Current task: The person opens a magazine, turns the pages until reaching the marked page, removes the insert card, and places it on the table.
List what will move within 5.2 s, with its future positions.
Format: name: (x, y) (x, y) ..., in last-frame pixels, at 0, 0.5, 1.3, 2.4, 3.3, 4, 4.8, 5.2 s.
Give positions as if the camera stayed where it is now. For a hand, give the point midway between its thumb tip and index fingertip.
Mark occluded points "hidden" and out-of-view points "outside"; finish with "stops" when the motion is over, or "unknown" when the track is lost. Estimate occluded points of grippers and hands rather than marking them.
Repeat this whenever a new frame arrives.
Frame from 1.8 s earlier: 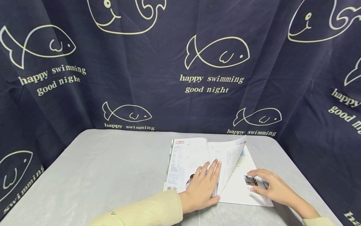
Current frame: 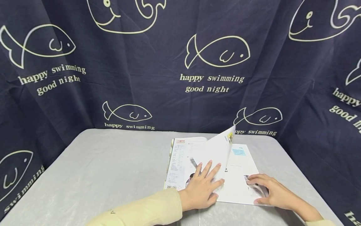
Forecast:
right hand: (255, 195) (255, 198) (256, 197) (261, 191) (261, 184) (259, 177) (259, 175) (260, 171)

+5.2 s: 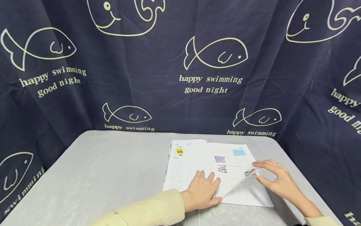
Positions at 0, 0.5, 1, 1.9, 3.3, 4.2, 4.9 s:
right hand: (259, 172) (260, 169) (260, 173) (253, 186) (254, 198) (255, 199) (259, 195)

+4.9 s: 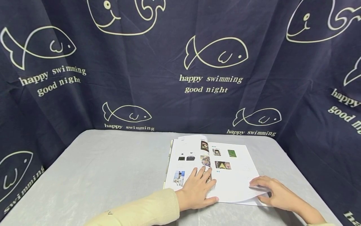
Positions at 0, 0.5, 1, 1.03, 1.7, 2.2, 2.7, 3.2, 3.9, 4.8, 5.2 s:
left hand: (221, 190) (221, 191) (221, 192) (221, 192) (223, 192) (224, 192) (223, 191) (222, 190) (222, 187) (225, 181) (226, 184)
right hand: (259, 193) (259, 188) (260, 185) (260, 184) (258, 180) (258, 179) (258, 177) (259, 169) (256, 173) (253, 183) (253, 187)

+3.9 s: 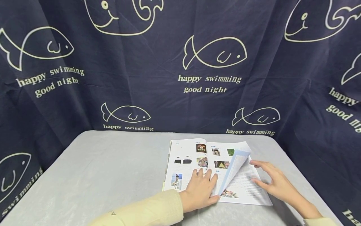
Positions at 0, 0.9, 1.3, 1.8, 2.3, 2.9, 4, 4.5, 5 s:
right hand: (256, 173) (253, 182) (252, 186) (254, 189) (253, 195) (253, 196) (255, 196) stops

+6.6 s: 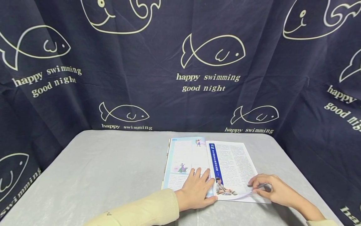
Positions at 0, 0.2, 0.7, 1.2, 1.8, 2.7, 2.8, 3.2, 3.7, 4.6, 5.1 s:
left hand: (220, 189) (219, 190) (220, 191) (224, 191) (225, 192) (223, 189) (223, 189) (223, 187) (224, 184) stops
right hand: (258, 193) (259, 191) (259, 185) (258, 179) (257, 176) (258, 176) (258, 175) (258, 167) (254, 170) (250, 179) (251, 185)

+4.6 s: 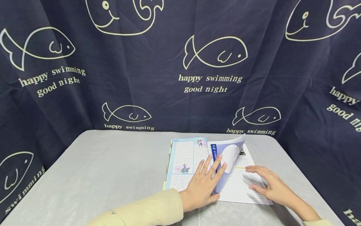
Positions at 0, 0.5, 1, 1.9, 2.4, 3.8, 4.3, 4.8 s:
left hand: (227, 181) (226, 183) (225, 186) (222, 186) (222, 187) (219, 189) (220, 189) (222, 191)
right hand: (251, 180) (252, 186) (253, 193) (254, 196) (255, 196) (260, 188) (259, 182) (258, 179)

